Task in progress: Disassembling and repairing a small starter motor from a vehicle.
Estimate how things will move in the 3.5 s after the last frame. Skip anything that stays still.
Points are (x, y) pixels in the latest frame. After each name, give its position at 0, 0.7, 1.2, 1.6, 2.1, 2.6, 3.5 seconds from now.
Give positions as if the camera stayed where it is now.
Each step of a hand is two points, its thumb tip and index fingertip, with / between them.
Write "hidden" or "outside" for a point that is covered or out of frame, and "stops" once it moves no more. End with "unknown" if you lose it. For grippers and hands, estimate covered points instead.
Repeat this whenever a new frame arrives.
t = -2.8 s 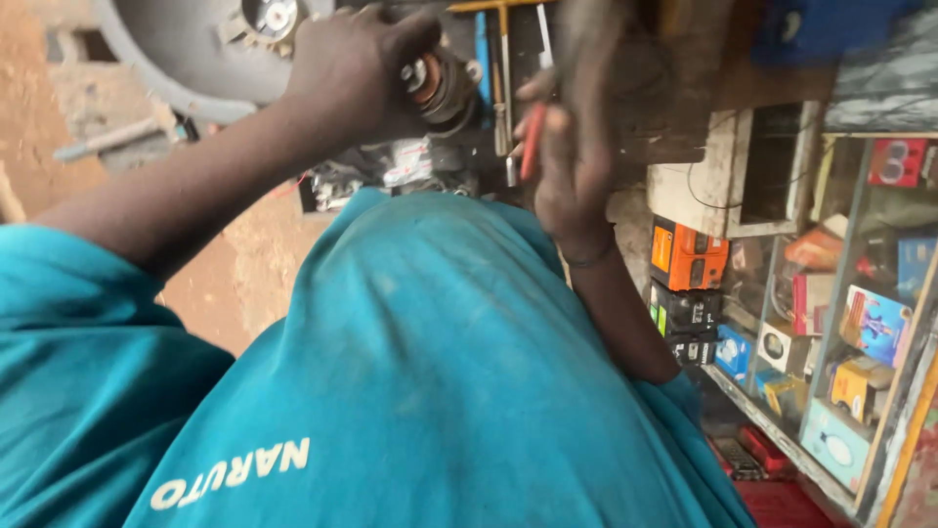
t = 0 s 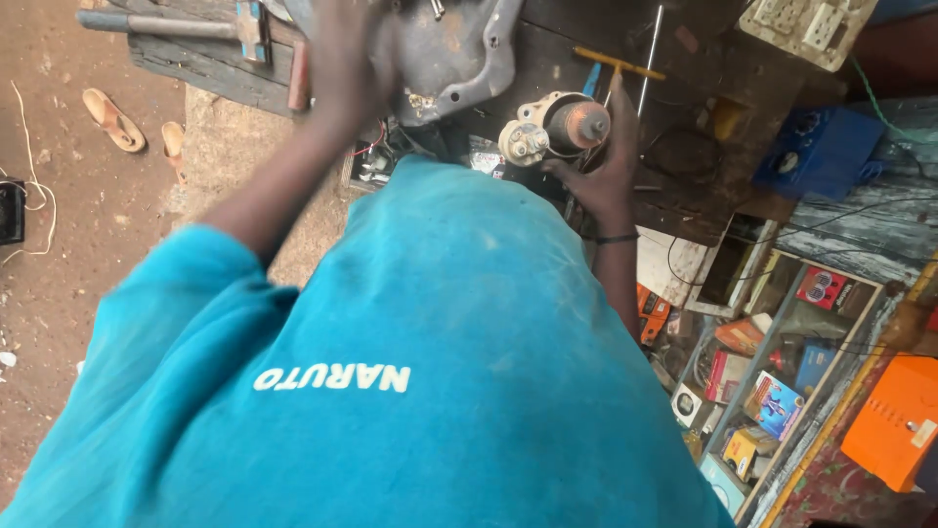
starter motor with beige housing: (560, 132) (566, 129) (559, 116) (575, 104) (569, 144) stops
left hand: (391, 29)/outside (531, 173)/(537, 115) (543, 142)/(531, 112) (564, 132)/(549, 100) (548, 159)/(544, 147) (561, 139)/(547, 151) (569, 138)/(549, 162)
right hand: (538, 169)/(620, 85) (538, 153)/(579, 86) (540, 146)/(569, 81) (553, 151)/(597, 87) (562, 187)/(602, 135) (588, 155)/(589, 156) (622, 138)/(600, 152)

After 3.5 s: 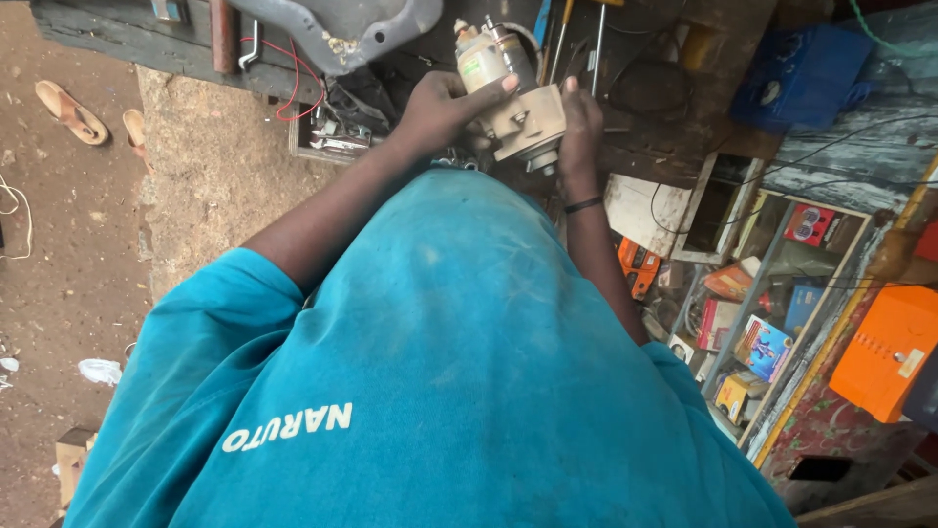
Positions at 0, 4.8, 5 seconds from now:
starter motor with beige housing: (510, 100) (568, 126) (554, 125)
silver wrench: hidden (603, 149) (601, 130)
left hand: (508, 87)/(494, 117) (550, 117)/(554, 107) (550, 108)/(562, 93)
right hand: (574, 82)/(554, 100) (726, 177)/(680, 174) (705, 109)/(670, 120)

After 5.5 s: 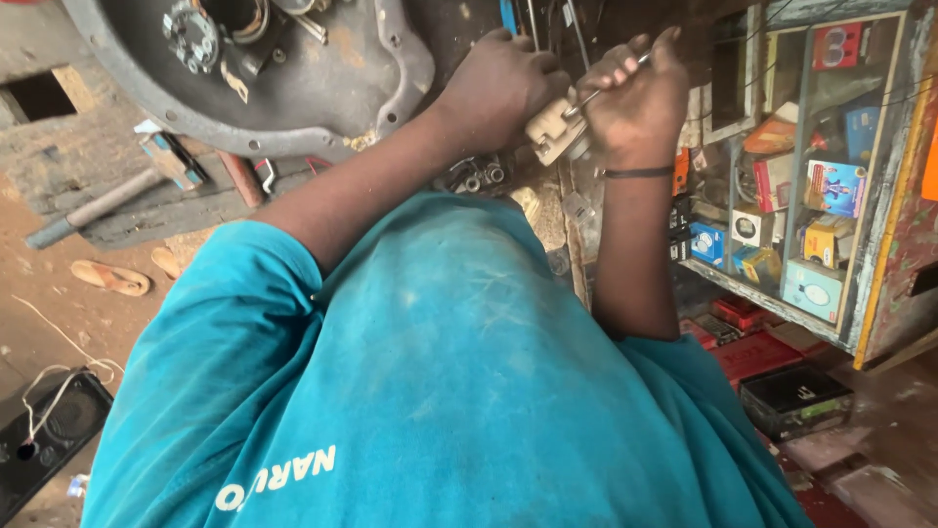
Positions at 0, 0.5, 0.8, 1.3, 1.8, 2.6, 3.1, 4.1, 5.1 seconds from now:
starter motor with beige housing: (551, 125) (545, 129) (550, 132) (562, 135) (554, 136) (541, 120) (538, 105) (551, 91) (555, 109)
silver wrench: (604, 84) (595, 92) (588, 105) (634, 112) (688, 121) (632, 85) (570, 109) (614, 72) (592, 67)
left hand: (540, 122)/(547, 93) (530, 110)/(546, 102) (524, 118)/(528, 108) (543, 122)/(551, 100) (530, 131)/(535, 113) (518, 123)/(533, 93) (529, 104)/(544, 77) (541, 96)/(554, 52) (536, 111)/(557, 80)
right hand: (679, 30)/(642, 47) (663, 20)/(639, 53) (663, 24)/(642, 52) (653, 63)/(633, 76) (825, 86)/(787, 105) (597, 79)/(606, 63) (546, 118)/(566, 91) (586, 71)/(584, 64) outside/(638, 10)

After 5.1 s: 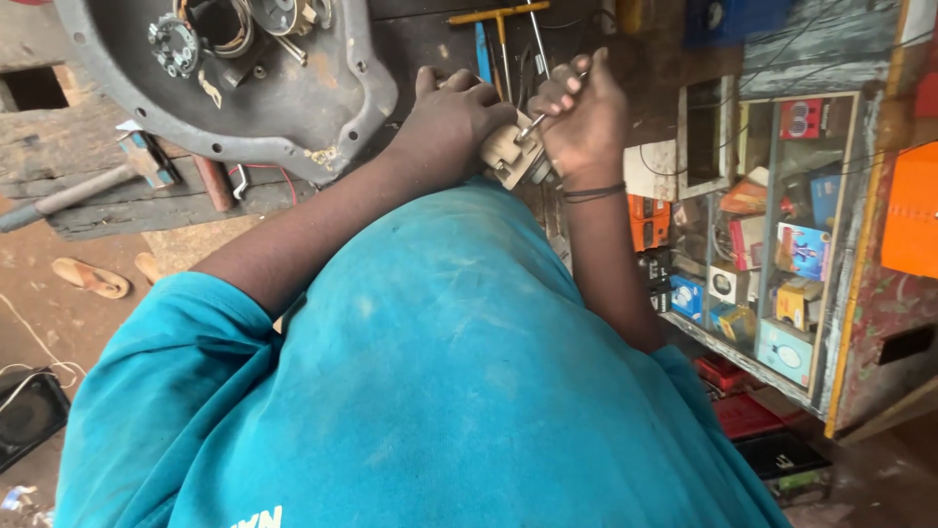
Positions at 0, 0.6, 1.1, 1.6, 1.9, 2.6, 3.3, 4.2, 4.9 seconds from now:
silver wrench: (545, 114) (541, 120) (545, 112) (543, 120) (542, 123) (546, 138) (552, 106) (524, 136) (538, 142)
left hand: (489, 150)/(509, 124) (492, 169)/(512, 125) (492, 154)/(510, 128) (493, 146)/(513, 125) (493, 156)/(511, 127) (486, 158)/(517, 124) (492, 141)/(515, 118) (482, 142)/(499, 115) (484, 136)/(494, 118)
right hand: (609, 48)/(586, 68) (579, 72)/(577, 84) (606, 37)/(594, 73) (591, 57)/(579, 74) (583, 69)/(578, 80) (562, 123)/(566, 133) (608, 61)/(594, 76) (496, 141)/(520, 135) (507, 138)/(522, 124)

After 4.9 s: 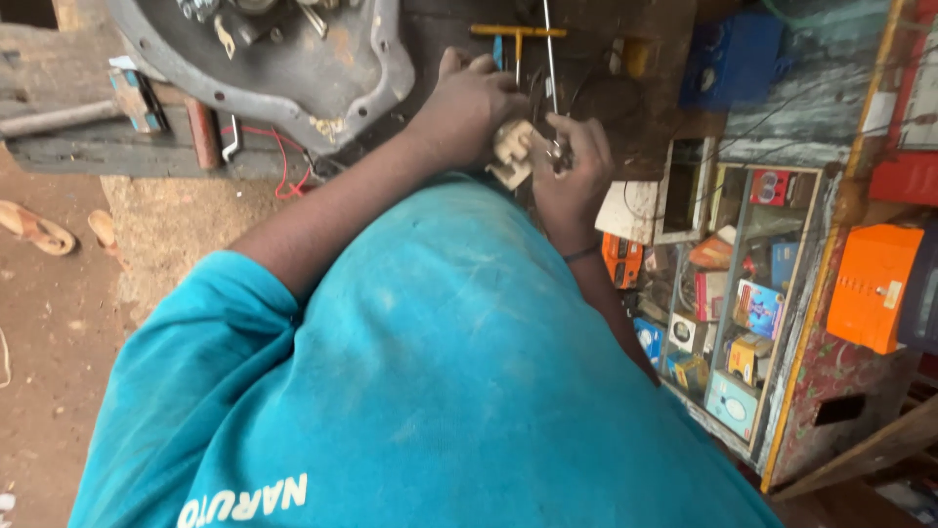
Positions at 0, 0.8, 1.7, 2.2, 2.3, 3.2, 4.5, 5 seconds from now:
starter motor with beige housing: (510, 147) (512, 144) (515, 141) (514, 157) (515, 154) (515, 172) (505, 174) (506, 175)
silver wrench: (555, 151) (552, 159) (570, 145) (562, 169) (564, 163) (565, 172) (555, 173) (552, 173)
left hand: (501, 138)/(514, 123) (507, 135)/(517, 121) (511, 129)/(525, 119) (505, 144)/(527, 125) (506, 145)/(528, 126) (509, 162)/(523, 143) (493, 175)/(519, 148) (494, 176)/(516, 151)
right hand: (526, 143)/(543, 131) (530, 139)/(535, 134) (539, 136)/(540, 132) (541, 146)/(541, 144) (543, 146)/(542, 141) (546, 153)/(542, 157) stops

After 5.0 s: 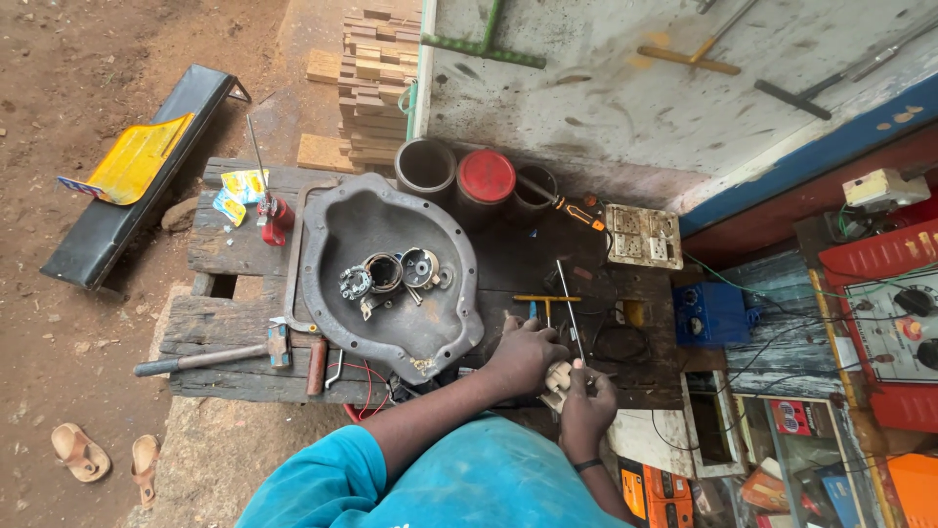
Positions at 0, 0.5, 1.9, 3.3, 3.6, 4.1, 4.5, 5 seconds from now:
starter motor with beige housing: (555, 381) (557, 382) (553, 377) hidden hidden (564, 368) (555, 360) (550, 363)
silver wrench: (589, 381) (595, 385) (585, 385) (537, 332) (522, 302) (594, 449) (576, 458) (561, 422)
left hand: (546, 382)/(562, 364) (550, 387)/(562, 363) (548, 378)/(558, 359) (553, 359)/(555, 339) (551, 366)/(547, 342) (560, 376)/(551, 353) (549, 367)/(554, 337) (539, 377)/(550, 348)
right hand: (579, 365)/(576, 372) (580, 368)/(578, 371) (573, 372)/(574, 365) (511, 326)/(518, 321) (505, 297)/(504, 305) (633, 433)/(607, 439) (585, 468)/(590, 471) (575, 426)/(562, 443)

